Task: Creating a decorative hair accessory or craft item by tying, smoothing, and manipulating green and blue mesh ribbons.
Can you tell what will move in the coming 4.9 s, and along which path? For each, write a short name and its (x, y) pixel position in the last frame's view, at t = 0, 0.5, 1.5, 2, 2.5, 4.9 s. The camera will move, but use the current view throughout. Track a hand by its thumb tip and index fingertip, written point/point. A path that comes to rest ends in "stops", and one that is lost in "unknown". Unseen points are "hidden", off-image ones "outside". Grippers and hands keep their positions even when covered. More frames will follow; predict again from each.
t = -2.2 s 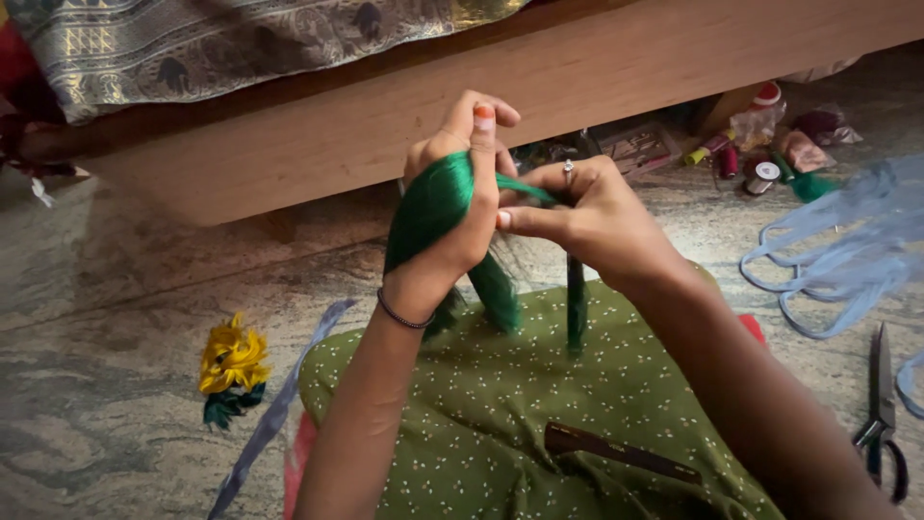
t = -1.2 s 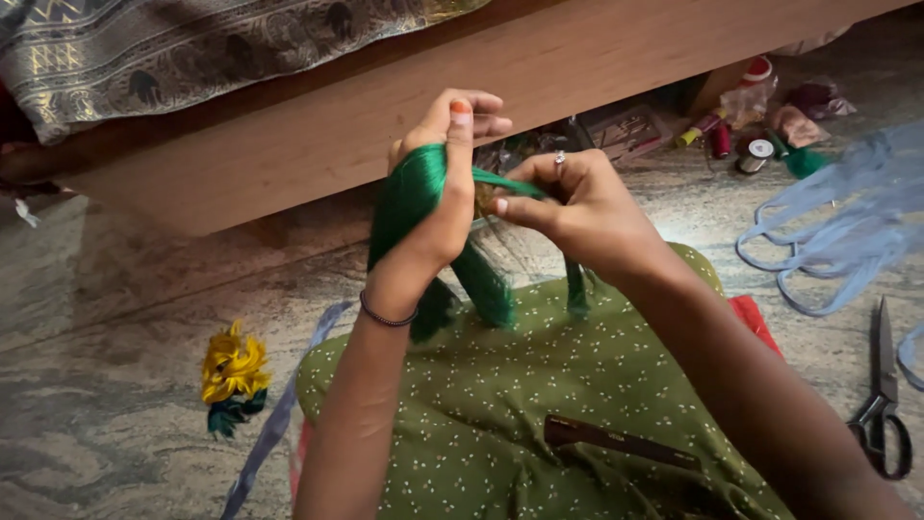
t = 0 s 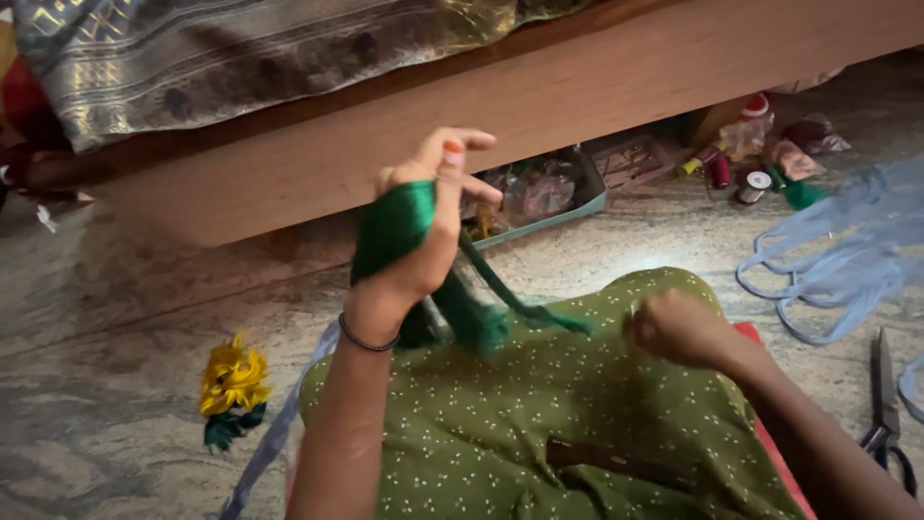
thick green thread bundle: (399, 231) (445, 232) (501, 251) (470, 248) (465, 269) (561, 426)
thin green thread strand: (505, 293) (530, 242) (570, 284) (560, 266) (554, 286) outside
left hand: (455, 135)/(489, 137) (499, 159)/(513, 140) (530, 169)/(546, 170) (495, 169)/(520, 178) (487, 203)/(518, 213) (441, 282)/(472, 291)
right hand: (624, 351)/(624, 343) (525, 254)/(506, 252) (567, 260)/(545, 232) (553, 280)/(539, 295) (565, 293)/(555, 316) (894, 421)/(898, 417)

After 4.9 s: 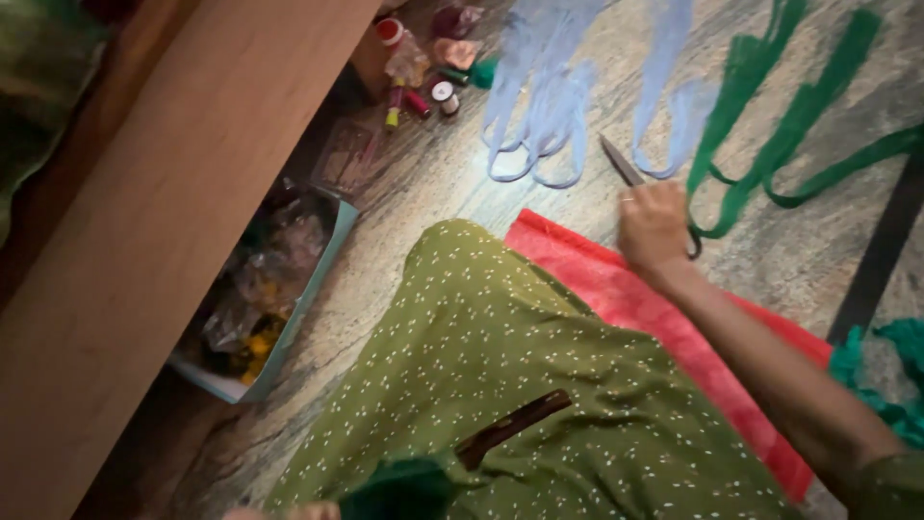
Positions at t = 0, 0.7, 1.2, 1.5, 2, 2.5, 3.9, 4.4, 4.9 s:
thick green thread bundle: (397, 491) outside outside outside outside outside outside outside outside
thin green thread strand: (718, 130) (662, 226) (573, 381) stops
thin green thread strand: hidden hidden (162, 458) (148, 441) (139, 428) (133, 449) (115, 475) (252, 487) outside
left hand: outside/(187, 491) (60, 468)/(146, 387) outside/(68, 385) outside/(47, 380) outside/(50, 386) outside/(45, 384) outside/(6, 431) outside outside
right hand: (629, 210)/(630, 204) (238, 467)/(237, 447) (169, 475)/(140, 448) (174, 442)/(181, 421) (163, 456)/(170, 432) (139, 475)/(132, 454) (147, 480)/(160, 480) (452, 425)/(412, 407) (151, 507)/outside

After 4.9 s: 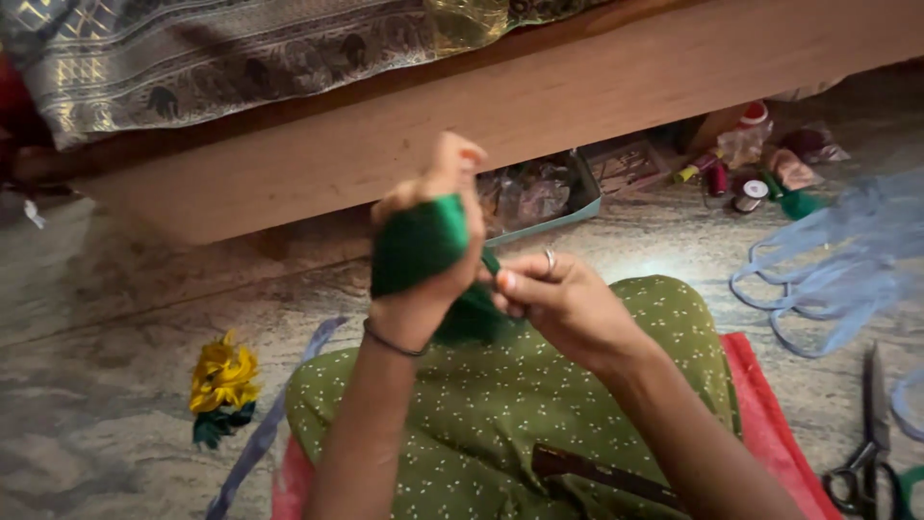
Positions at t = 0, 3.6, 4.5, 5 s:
thick green thread bundle: (422, 246) (536, 435) (444, 255) (431, 234)
thin green thread strand: (492, 266) outside hidden hidden
left hand: (482, 180)/(484, 170) (476, 360)/(491, 373) (520, 183)/(553, 195) (486, 151)/(522, 177)
right hand: (507, 274)/(493, 281) (895, 496)/(902, 499) (538, 291)/(544, 281) (522, 269)/(527, 256)

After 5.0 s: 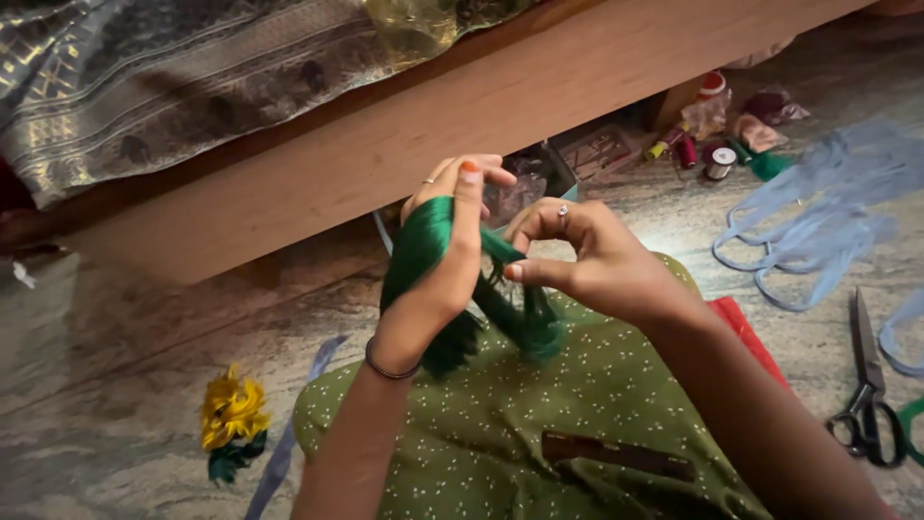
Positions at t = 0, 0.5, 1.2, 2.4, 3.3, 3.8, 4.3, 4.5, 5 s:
thick green thread bundle: (420, 248) (410, 248) (399, 246) (401, 257) (380, 232) (379, 230) (369, 230) (362, 233) (356, 230)
thin green thread strand: (517, 260) (509, 256) (498, 240) hidden (472, 243) (473, 242) (472, 245) (475, 236) (467, 239)
left hand: (466, 161)/(503, 183) (456, 164)/(492, 187) (434, 165)/(475, 185) (433, 167)/(465, 184) (425, 149)/(462, 178) (423, 154)/(462, 188) (409, 154)/(451, 190) (403, 157)/(442, 193) (385, 157)/(437, 189)
right hand: (514, 273)/(517, 260) (500, 269)/(481, 226) (492, 261)/(483, 256) (488, 263)/(472, 235) (466, 252)/(469, 238) (470, 250)/(476, 242) (465, 247)/(450, 228) (469, 253)/(461, 249) (468, 248)/(459, 234)

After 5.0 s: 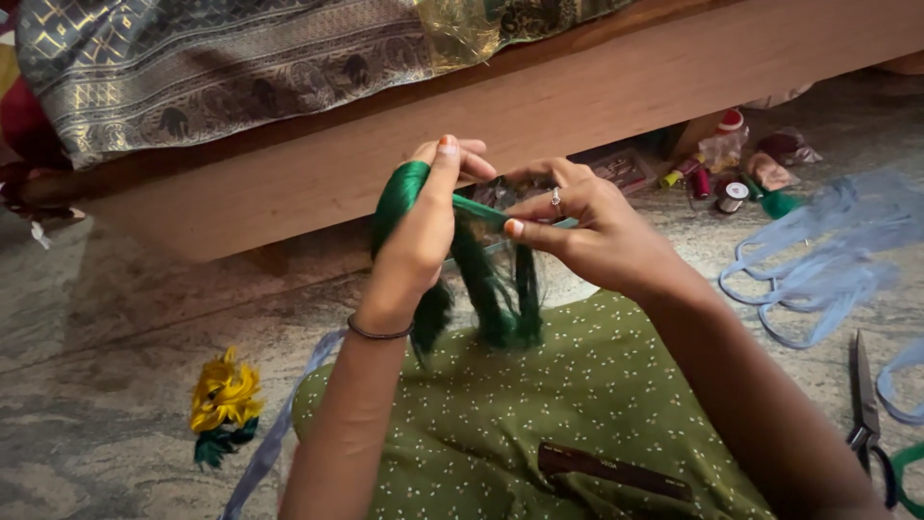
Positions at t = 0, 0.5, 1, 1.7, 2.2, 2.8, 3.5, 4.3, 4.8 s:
thick green thread bundle: (400, 207) (409, 210) (394, 207) (369, 204) (365, 242) (439, 287) (296, 318) (441, 364) (467, 353)
thin green thread strand: (508, 225) (515, 224) (495, 222) (538, 373) (534, 395) (508, 304) (486, 311) (532, 348) (539, 338)
left hand: (437, 136)/(482, 174) (450, 143)/(481, 182) (426, 133)/(472, 159) (442, 120)/(484, 165) (431, 137)/(467, 165) (498, 225)/(508, 215) (269, 235)/(316, 226) (456, 287)/(470, 286) (488, 282)/(496, 271)
right hand: (509, 235)/(499, 221) (495, 236)/(476, 221) (493, 240)/(505, 241) (560, 429)/(530, 396) (636, 430)/(619, 424) (513, 293)/(495, 286) (570, 326)/(565, 338) (640, 303)/(634, 298) (527, 331)/(499, 301)

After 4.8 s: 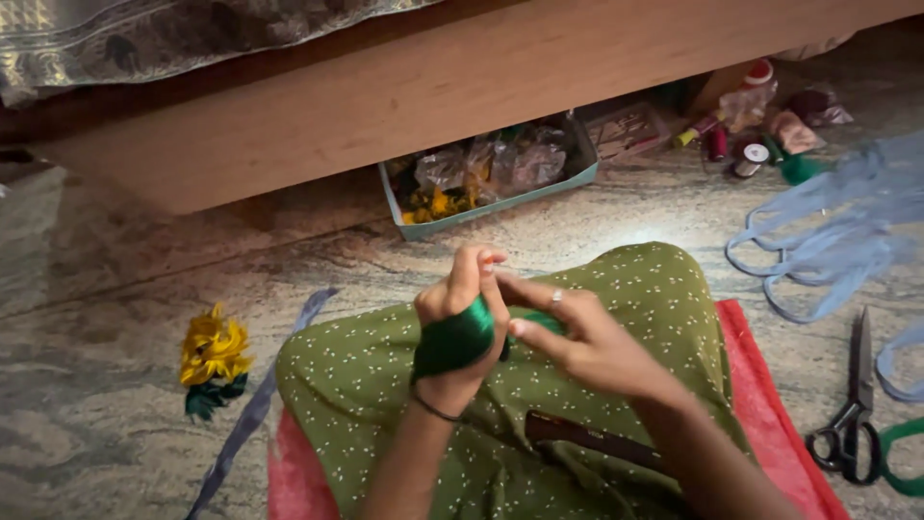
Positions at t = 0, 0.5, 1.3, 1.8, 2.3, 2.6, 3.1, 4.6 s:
thick green thread bundle: (455, 338) (418, 303) (422, 302) (532, 407) (532, 451) (525, 444) (519, 425) (548, 395)
thin green thread strand: (534, 324) (479, 322) (487, 326) (615, 273) (706, 200) (701, 211) (683, 230) (696, 314)
left hand: (481, 261)/(490, 249) (428, 238)/(462, 246) (427, 231)/(458, 242) (511, 366)/(640, 412) (471, 376)/(513, 376) (436, 364)/(462, 342) (423, 341)/(446, 318) (629, 320)/(626, 330)
right hand: (522, 315)/(493, 281) (486, 332)/(477, 351) (505, 329)/(499, 355) (649, 187)/(643, 193) (769, 135)/(765, 145) (750, 179)/(758, 180) (759, 197)/(774, 205) (655, 334)/(675, 346)

